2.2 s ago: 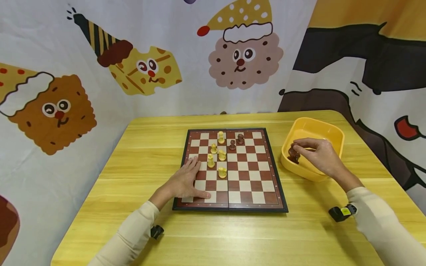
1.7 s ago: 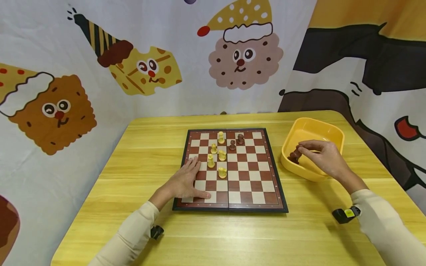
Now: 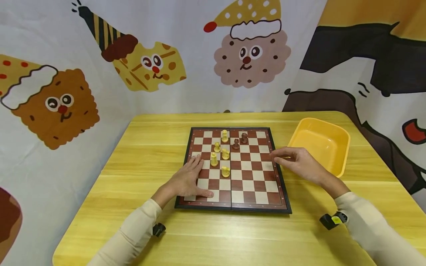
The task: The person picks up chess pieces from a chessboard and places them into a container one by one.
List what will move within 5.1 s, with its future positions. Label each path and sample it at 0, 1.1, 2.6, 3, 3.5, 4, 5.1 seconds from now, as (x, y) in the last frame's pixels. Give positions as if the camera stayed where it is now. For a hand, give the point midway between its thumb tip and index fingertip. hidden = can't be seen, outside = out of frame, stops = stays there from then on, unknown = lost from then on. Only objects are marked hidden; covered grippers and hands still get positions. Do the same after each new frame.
cream chess knight: (226, 171) (226, 171) (228, 165) (230, 165) (238, 165) (241, 166) (251, 161)
right hand: (274, 157) (229, 169) (227, 162) (228, 163) (237, 162) (241, 162) (251, 159)

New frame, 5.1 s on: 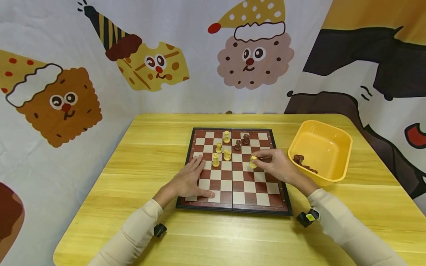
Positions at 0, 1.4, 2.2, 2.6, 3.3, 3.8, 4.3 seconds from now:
cream chess knight: (254, 162) (267, 162) (276, 159) (278, 158) (290, 154) (298, 154) (310, 153)
right hand: (253, 160) (267, 159) (276, 155) (279, 155) (291, 151) (301, 150) (314, 150)

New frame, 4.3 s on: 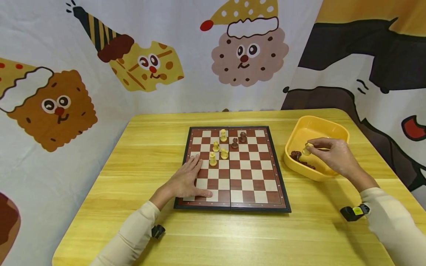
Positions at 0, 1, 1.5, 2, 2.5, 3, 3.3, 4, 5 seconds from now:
dark brown chess piece: (243, 137) (243, 137) (243, 137) (241, 139) (243, 138) (250, 139) (253, 147) (258, 154) (270, 151)
right hand: (310, 146) (260, 130) (244, 132) (242, 134) (244, 133) (249, 135) (253, 145) (258, 151) (269, 152)

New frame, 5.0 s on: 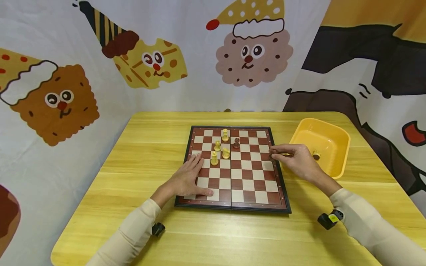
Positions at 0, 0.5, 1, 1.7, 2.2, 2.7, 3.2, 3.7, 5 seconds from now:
dark brown chess piece: (272, 152) (278, 155) (284, 152) (298, 147) (304, 150) (310, 151) (304, 159) stops
right hand: (272, 152) (278, 153) (286, 149) (299, 145) (307, 146) (313, 147) (314, 143) (282, 144) (234, 142)

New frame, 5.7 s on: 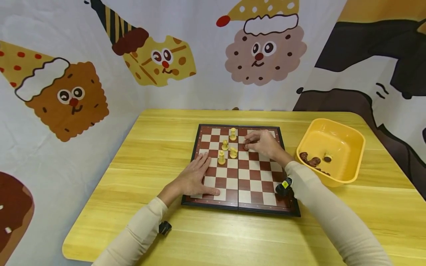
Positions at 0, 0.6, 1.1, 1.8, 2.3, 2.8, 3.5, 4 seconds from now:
dark brown chess pawn: (247, 144) (250, 143) (254, 143) (260, 141) (267, 143) (272, 144) (276, 145) (284, 147)
right hand: (246, 142) (249, 140) (254, 141) (260, 139) (267, 140) (272, 142) (275, 144) (285, 144)

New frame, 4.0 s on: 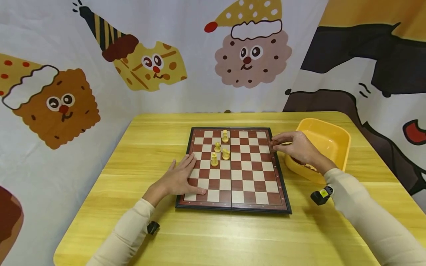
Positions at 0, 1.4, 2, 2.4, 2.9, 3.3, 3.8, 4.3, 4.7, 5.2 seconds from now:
dark brown chess pawn: (273, 146) (299, 144) (310, 145) (298, 146) stops
right hand: (274, 144) (299, 142) (312, 144) (308, 142) (301, 143) (283, 142) (259, 140) (230, 146) (224, 151) (224, 151)

